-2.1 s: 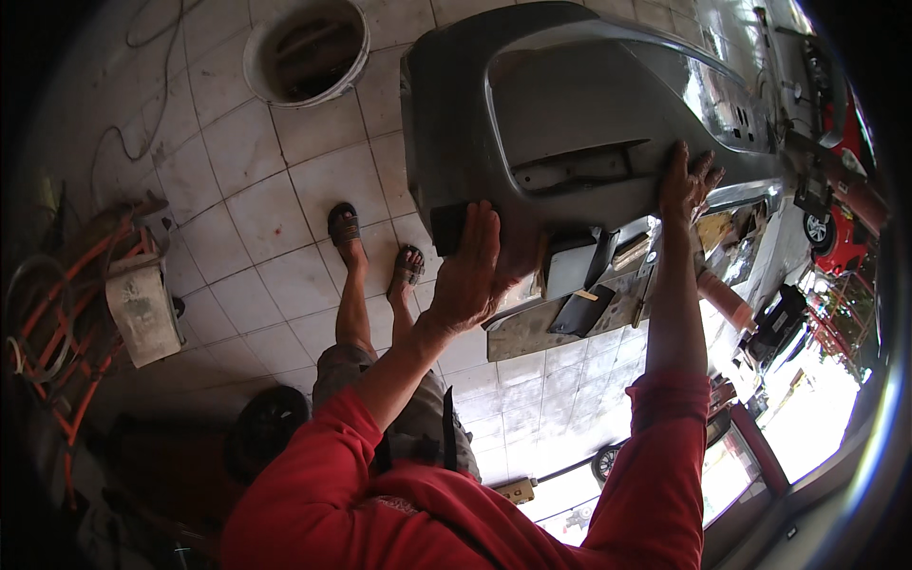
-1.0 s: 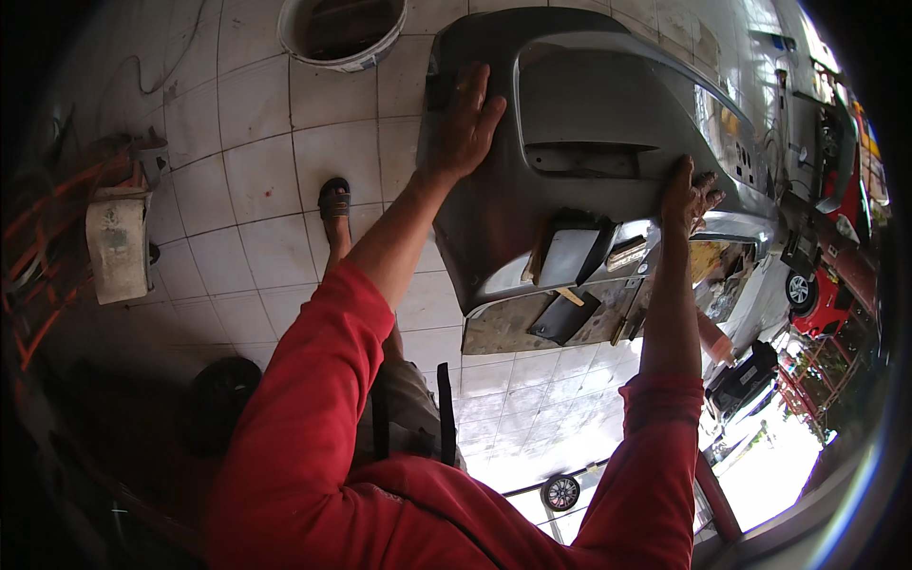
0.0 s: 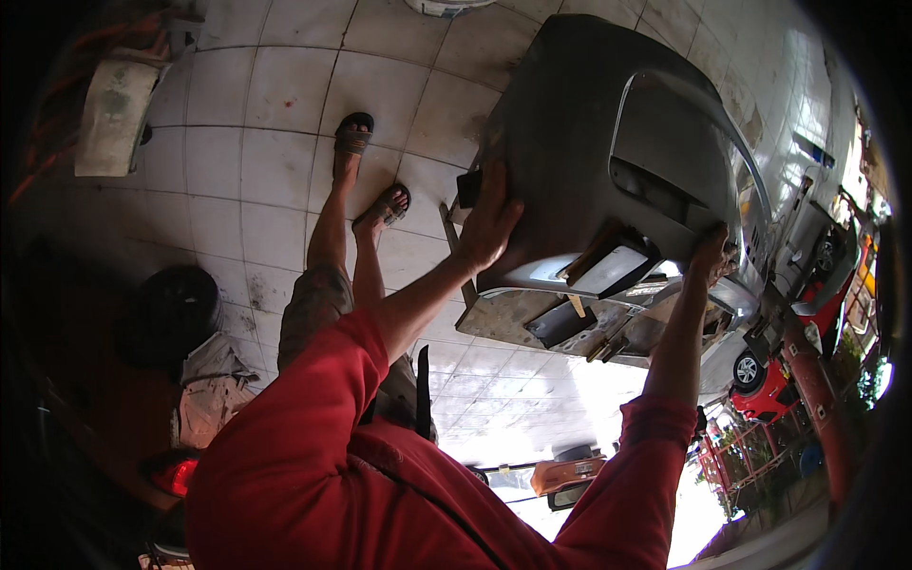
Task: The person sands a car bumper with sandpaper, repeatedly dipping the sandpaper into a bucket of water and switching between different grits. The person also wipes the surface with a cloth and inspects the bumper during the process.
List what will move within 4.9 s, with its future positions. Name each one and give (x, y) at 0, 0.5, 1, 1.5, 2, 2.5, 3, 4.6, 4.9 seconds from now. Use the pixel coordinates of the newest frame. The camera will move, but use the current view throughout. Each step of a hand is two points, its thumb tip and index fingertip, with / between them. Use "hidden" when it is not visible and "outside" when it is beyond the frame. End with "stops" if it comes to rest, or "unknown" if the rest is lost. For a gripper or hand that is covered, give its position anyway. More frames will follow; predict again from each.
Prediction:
black and yellow sandpaper: (472, 188) (465, 256) (488, 253) (498, 193) (505, 150) (488, 161) (499, 216) (486, 235) (484, 230)
left hand: (521, 215)/(495, 170) (514, 276)/(489, 224) (541, 293)/(528, 228) (557, 240)/(537, 177) (566, 210)/(542, 146) (545, 206)/(523, 147) (551, 257)/(542, 194) (513, 294)/(527, 241) (511, 289)/(525, 237)
right hand: (721, 221)/(737, 246) (727, 225)/(736, 250) (729, 226)/(739, 252) (728, 222)/(738, 248) (727, 220)/(738, 242) (731, 220)/(732, 236) (731, 219)/(741, 241) (604, 245)/(634, 224) (618, 281)/(656, 272)

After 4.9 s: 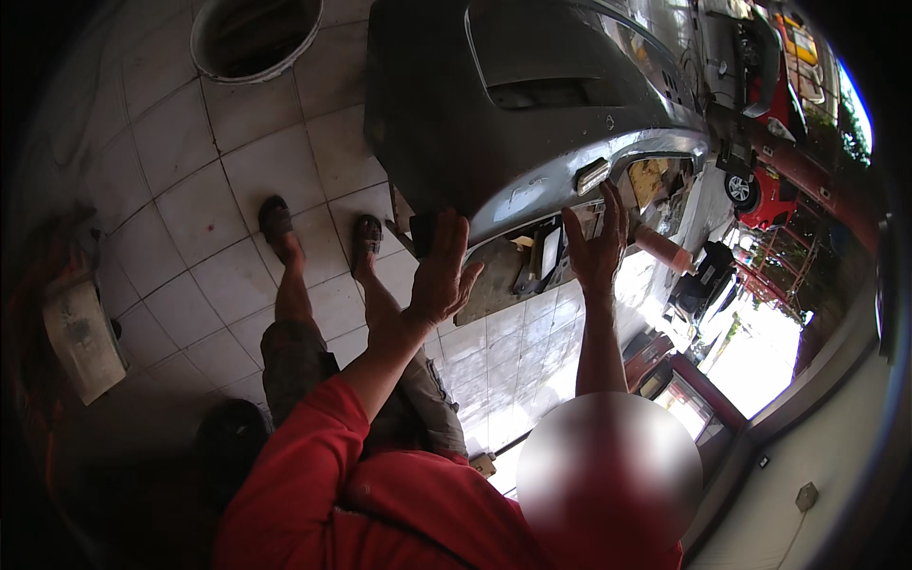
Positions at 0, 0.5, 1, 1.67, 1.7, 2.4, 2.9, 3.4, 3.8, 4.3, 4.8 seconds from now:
black and yellow sandpaper: (426, 234) (441, 260) (441, 281) (391, 175) (404, 191) (409, 186) (383, 179) (384, 192) stops
left hand: (479, 266)/(462, 219) (504, 285)/(470, 241) (492, 273)/(451, 243) (471, 187)/(421, 152) (481, 203)/(433, 167) (482, 202)/(438, 159) (465, 205)/(425, 166) (441, 189)/(401, 166) (427, 177)/(396, 161) (392, 184)/(399, 165) (421, 172)/(397, 160)
right hand: (561, 207)/(590, 179) (498, 140)/(515, 133) (493, 149)/(513, 132) (485, 140)/(507, 129) (485, 138)/(508, 128) (489, 137)/(510, 133) (486, 138)/(509, 136) (492, 135)/(513, 127) (500, 130)/(518, 121) (506, 129)/(522, 117) (516, 138)/(535, 132)

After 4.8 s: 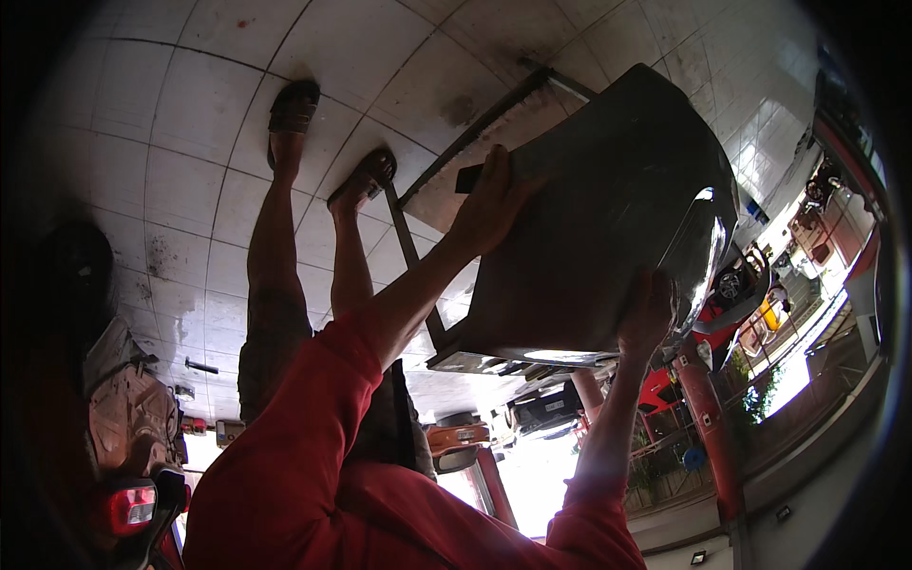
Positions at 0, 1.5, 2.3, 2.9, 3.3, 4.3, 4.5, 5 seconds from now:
black and yellow sandpaper: (470, 180) (497, 173) (587, 95) (526, 181) (499, 162) (530, 122) (415, 149) outside
left hand: (524, 203)/(500, 162) (559, 206)/(538, 143) (623, 174)/(626, 107) (569, 247)/(586, 180) (541, 211)/(530, 151) (577, 166)/(559, 112) (446, 175)/(450, 139) outside
right hand: (637, 271)/(642, 275) (624, 275)/(630, 293) (628, 272)/(633, 286) (626, 275)/(631, 292) (631, 278)/(635, 284) (624, 274)/(631, 290) (615, 263)/(624, 280) (608, 298)/(616, 295)

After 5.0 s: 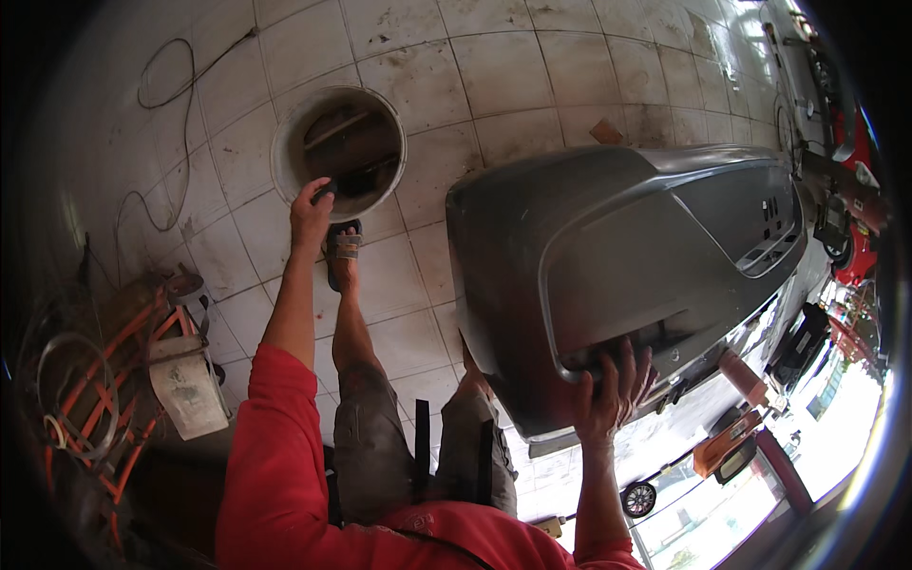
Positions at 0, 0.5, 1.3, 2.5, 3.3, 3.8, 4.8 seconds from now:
black and yellow sandpaper: (325, 191) (389, 235) (586, 375) (579, 370) (581, 300) (610, 349) (551, 390)
white soap bar: hidden hidden (655, 385) (655, 385) (651, 358) (568, 410) (567, 407)
left hand: (327, 191)/(328, 182) (368, 159)/(372, 147) (564, 386)/(585, 386) (552, 385)/(588, 386) (579, 322)/(598, 296) (580, 375)/(614, 370) (513, 414)/(562, 393)
right hand: (585, 369)/(607, 350) (629, 396)/(679, 404) (586, 334)/(648, 347) (550, 389)/(594, 401) (625, 349)/(652, 351) (555, 389)/(579, 400) (564, 392)/(570, 386)

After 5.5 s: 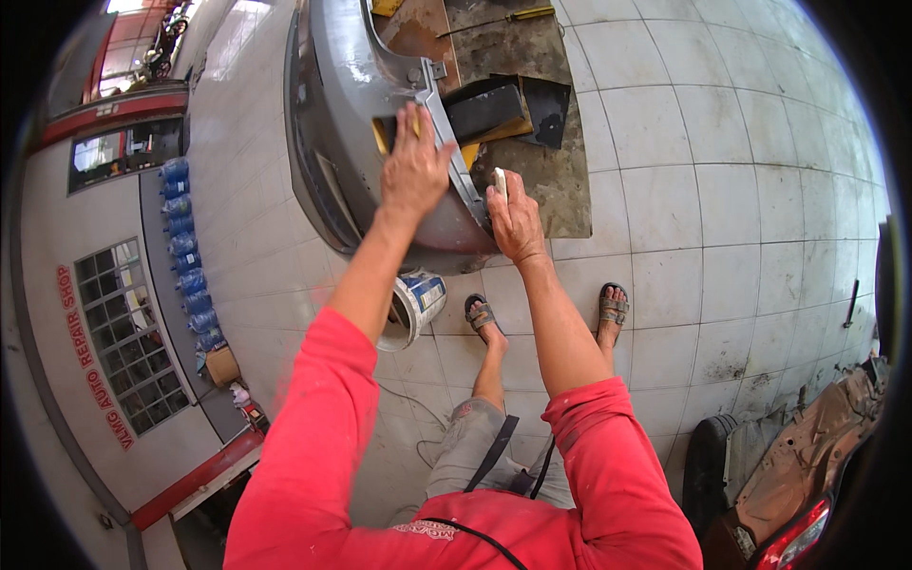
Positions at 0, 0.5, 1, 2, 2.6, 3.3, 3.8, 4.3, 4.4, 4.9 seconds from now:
black and yellow sandpaper: (395, 133) (438, 197) (422, 173) (362, 76) (400, 125) (425, 230) (377, 190) (347, 147) (323, 105) (331, 152)
white soap bar: (500, 184) (508, 179) (513, 181) (500, 183) (504, 189) (512, 189) (516, 186) (527, 185) (515, 184) (524, 180)
left hand: (460, 155)/(432, 118) (468, 231)/(483, 194) (460, 179)/(450, 147) (404, 82)/(400, 61) (456, 136)/(426, 103) (461, 250)/(460, 208) (401, 212)/(409, 184) (380, 158)/(382, 132) (340, 110)/(336, 89) (382, 151)/(348, 124)
right hand: (490, 189)/(495, 177) (493, 189)/(495, 184) (494, 191)/(497, 182) (486, 194)/(488, 191) (489, 200)/(494, 184) (498, 196)/(501, 196) (507, 193)/(506, 181) (514, 194)/(516, 179) (505, 192)/(508, 176) (511, 187)/(514, 171)

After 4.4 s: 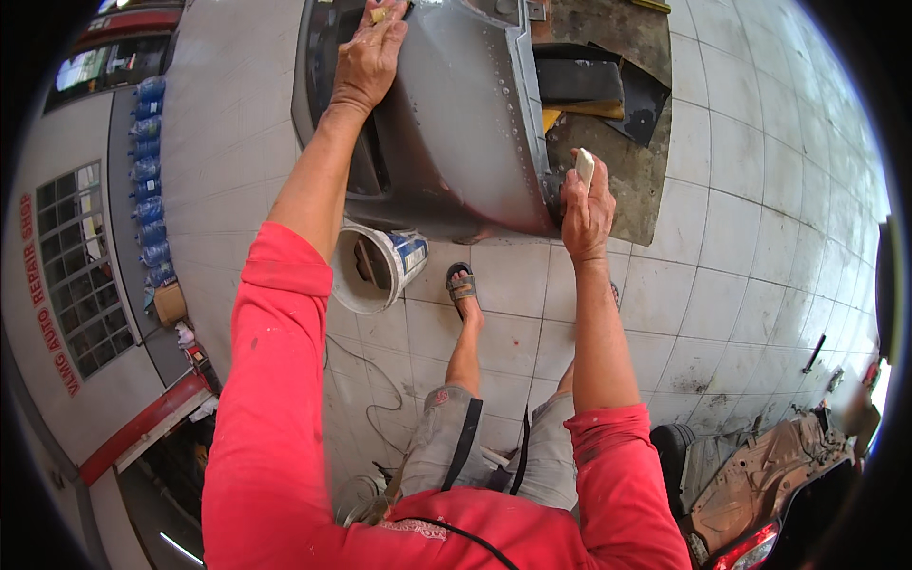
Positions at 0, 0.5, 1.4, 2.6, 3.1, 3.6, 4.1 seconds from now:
black and yellow sandpaper: (382, 13) (382, 69) (450, 200) (435, 156) (436, 187) (446, 208) (429, 151)
white soap bar: (584, 168) (597, 167) (594, 169) (598, 165) (598, 166) (599, 167) (605, 161)
left hand: (404, 24)/(403, 1) (452, 86)/(412, 43) (510, 221)/(476, 174) (514, 201)/(462, 139) (512, 223)/(457, 163) (514, 252)/(473, 189) (519, 193)/(465, 125)
right hand: (571, 174)/(574, 157) (581, 171)/(584, 154) (580, 174)/(580, 157) (582, 165)/(586, 148) stops

